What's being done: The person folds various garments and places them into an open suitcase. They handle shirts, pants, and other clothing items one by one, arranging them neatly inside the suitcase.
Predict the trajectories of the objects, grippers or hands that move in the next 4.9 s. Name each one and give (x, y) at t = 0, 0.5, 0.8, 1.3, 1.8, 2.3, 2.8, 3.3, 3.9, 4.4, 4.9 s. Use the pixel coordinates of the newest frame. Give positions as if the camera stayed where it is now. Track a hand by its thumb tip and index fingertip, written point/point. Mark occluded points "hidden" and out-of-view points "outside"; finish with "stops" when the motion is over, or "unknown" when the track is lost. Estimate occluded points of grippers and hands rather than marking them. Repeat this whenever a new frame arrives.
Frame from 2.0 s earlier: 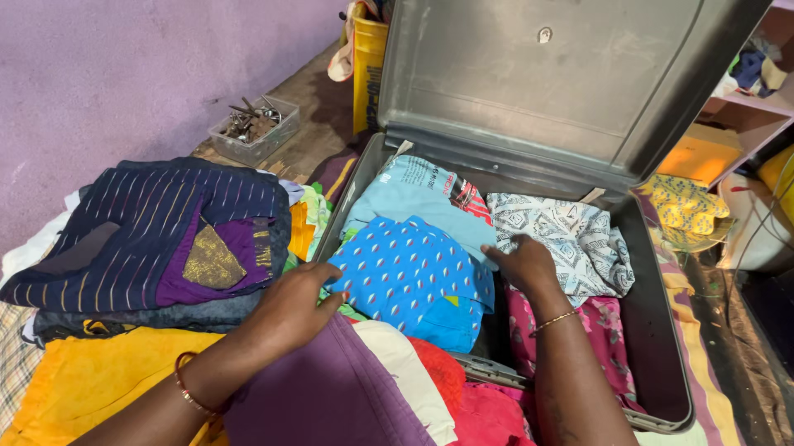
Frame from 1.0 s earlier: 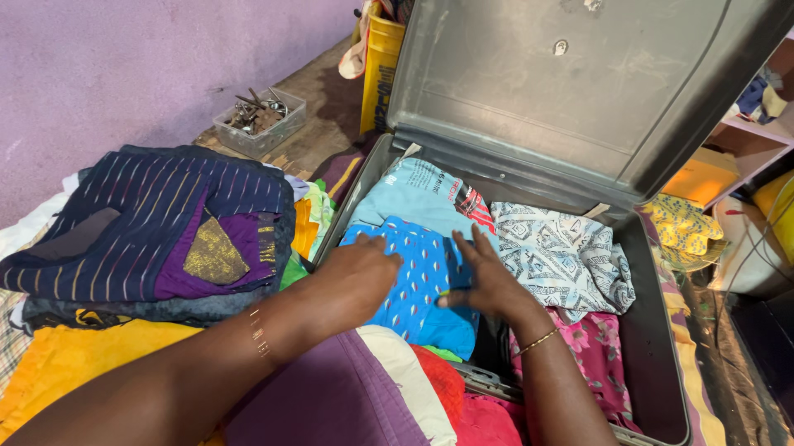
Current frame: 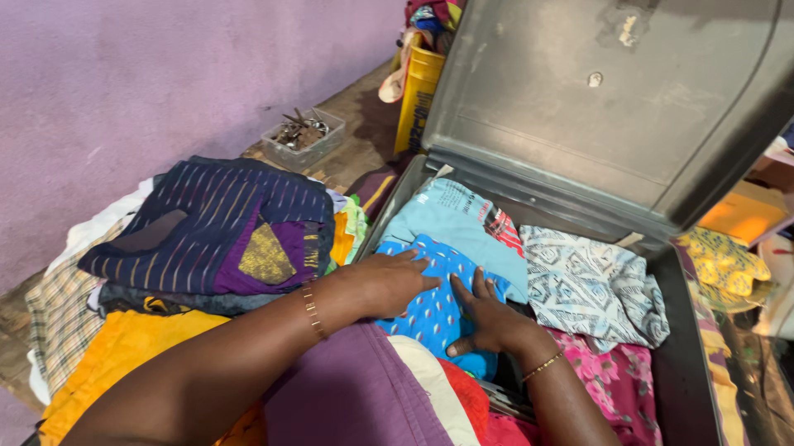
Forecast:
navy striped blouse with purple and gold trim: (221, 227) (221, 227) (220, 223) (222, 216) (231, 122) (492, 222) (512, 265) (512, 252) (471, 282) (444, 300) (442, 298)
left hand: (398, 311)/(435, 282) (214, 299)/(236, 236) (195, 309)/(223, 243) (195, 292)/(217, 243) (196, 92)/(187, 101) (497, 169)/(499, 184) (483, 232)/(485, 242) (480, 219)/(472, 215) (425, 304)/(434, 292) (423, 258)/(400, 249) (396, 254)/(393, 248)
right hand: (453, 362)/(454, 275) (454, 362)/(452, 276) (454, 361)/(453, 276) (456, 362)/(454, 277) (456, 365)/(454, 279) (587, 243)/(529, 235) (551, 257)/(546, 240) (546, 253)/(550, 236) (557, 256)/(562, 248) (497, 292)/(516, 295) (496, 302)/(523, 264)

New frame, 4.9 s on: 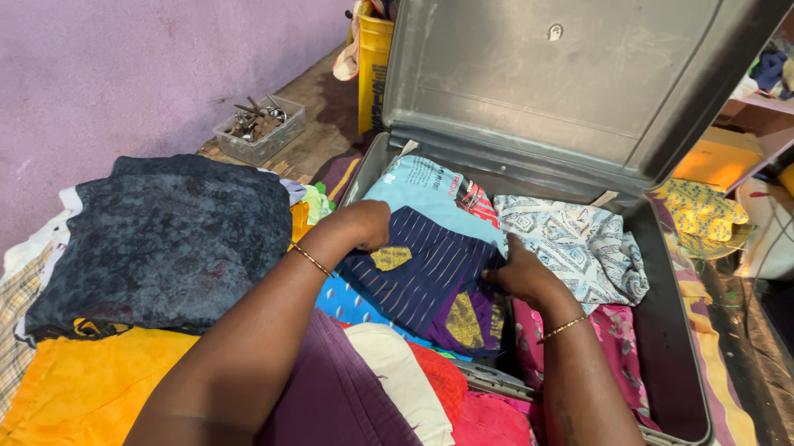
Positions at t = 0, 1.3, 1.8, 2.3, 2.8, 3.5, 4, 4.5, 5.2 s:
navy striped blouse with purple and gold trim: (428, 275) (410, 278) (405, 266) stops
left hand: (376, 235)/(372, 230) (357, 291)/(370, 216) (357, 310)/(399, 232) (372, 319)/(406, 235) (384, 279)/(389, 244) (323, 246)/(337, 211) (275, 216)/(278, 189) (275, 213)/(280, 197) (283, 266)/(285, 235)
right hand: (482, 272)/(507, 231) (442, 311)/(445, 237) (431, 330)/(429, 241) (431, 331)/(427, 248) (434, 331)/(426, 246) (439, 281)/(425, 231) (339, 299)/(326, 279) (335, 307)/(323, 281) (354, 294)/(355, 252)

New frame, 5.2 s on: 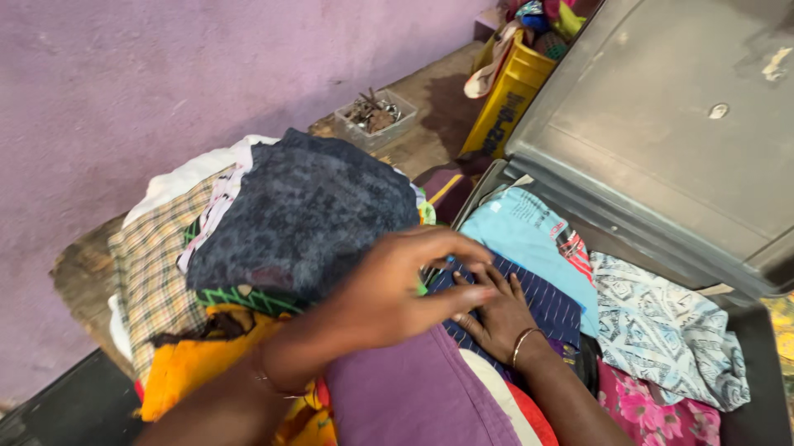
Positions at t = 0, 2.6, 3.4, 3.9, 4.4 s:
yellow blouse with dark trim: (205, 365) outside (620, 323) (661, 305) (666, 285)
left hand: (481, 297)/(483, 265) outside (715, 311)/(714, 296) (694, 256)/(638, 256) (722, 219)/(738, 198)
right hand: (451, 317)/(457, 274) (592, 255)/(588, 250) (709, 273)/(675, 258) (743, 293)/(718, 275) (761, 277)/(707, 251)

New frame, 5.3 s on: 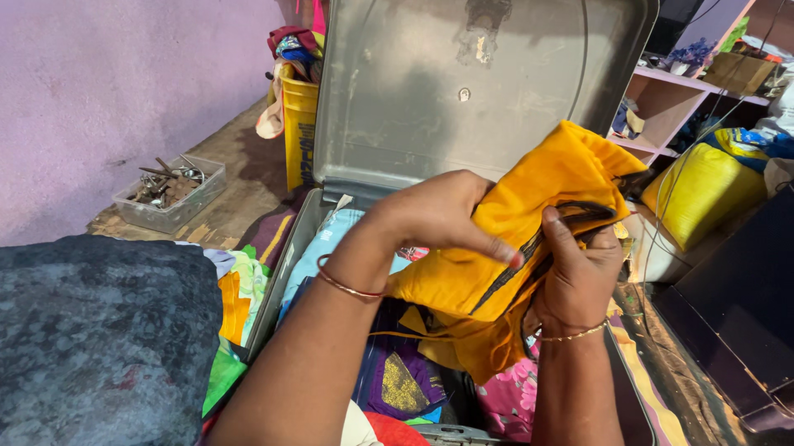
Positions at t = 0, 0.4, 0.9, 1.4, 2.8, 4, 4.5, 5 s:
yellow blouse with dark trim: (521, 242) (448, 175) (439, 175) (401, 163) (494, 219) (492, 196) (499, 262) (514, 283)
left hand: (510, 252)/(518, 217) (453, 128)/(452, 121) (447, 116)/(456, 110) (398, 95)/(405, 84) (509, 190)/(521, 180) (501, 161)/(504, 145) (538, 181)/(525, 142) (475, 181)/(496, 174)
right hand: (548, 213)/(563, 193) (545, 211)/(540, 208) (426, 274)/(420, 255) (461, 259)/(451, 245) (531, 221)/(530, 203) (466, 249)/(499, 192) (508, 244)/(520, 197) (555, 242)/(536, 201)

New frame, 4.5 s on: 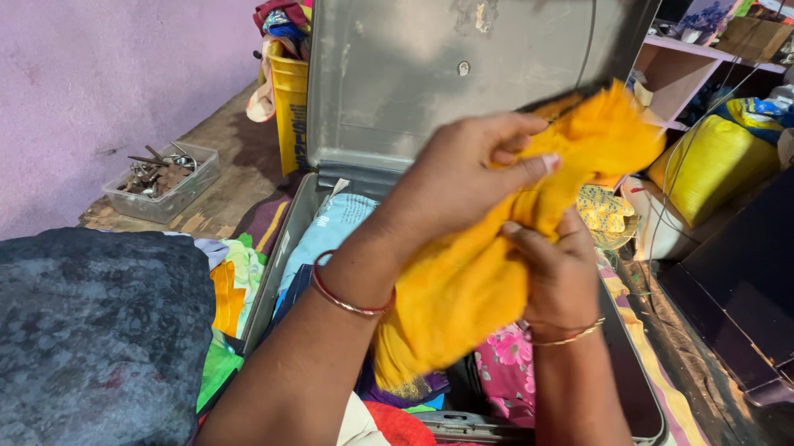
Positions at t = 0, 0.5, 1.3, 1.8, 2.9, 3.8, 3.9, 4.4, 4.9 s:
yellow blouse with dark trim: (502, 248) (517, 270) (487, 256) (551, 220) (503, 357) (562, 423) stops
left hand: (544, 161)/(530, 119) (477, 163)/(498, 155) (475, 199)/(482, 142) (500, 256)/(530, 223) (484, 302)/(483, 260) outside outside outside outside
right hand: (511, 229)/(524, 179) (561, 225)/(541, 183) (550, 217)/(524, 202) (594, 236)/(572, 225) (499, 424)/(512, 381) (523, 396)/(525, 348) outside/(530, 381) outside outside

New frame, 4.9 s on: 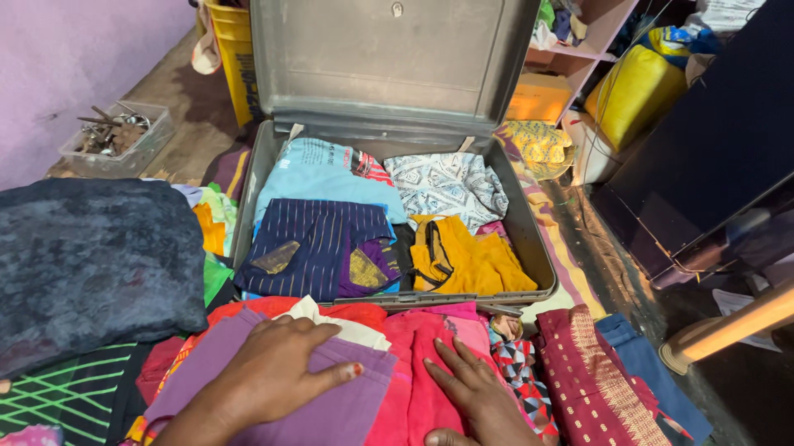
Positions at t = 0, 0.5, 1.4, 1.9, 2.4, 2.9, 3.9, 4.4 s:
pinkish-red blouse: (428, 378) (428, 378) (433, 355) (535, 325) (498, 357) (523, 351) (449, 242) (453, 246)
left hand: (352, 373)/(337, 324) (373, 347)/(369, 290) (461, 252)/(460, 275) (431, 228)/(487, 275) (431, 246)/(484, 282) (439, 258)/(454, 253) (411, 224)/(417, 231) (417, 232)/(425, 243)
right hand: (426, 438)/(432, 360) (437, 442)/(438, 383) (478, 372)/(461, 360) (598, 286)/(560, 278) (571, 342)/(539, 326) (589, 333)/(561, 319) (474, 275)/(461, 264) (479, 268)/(470, 246)

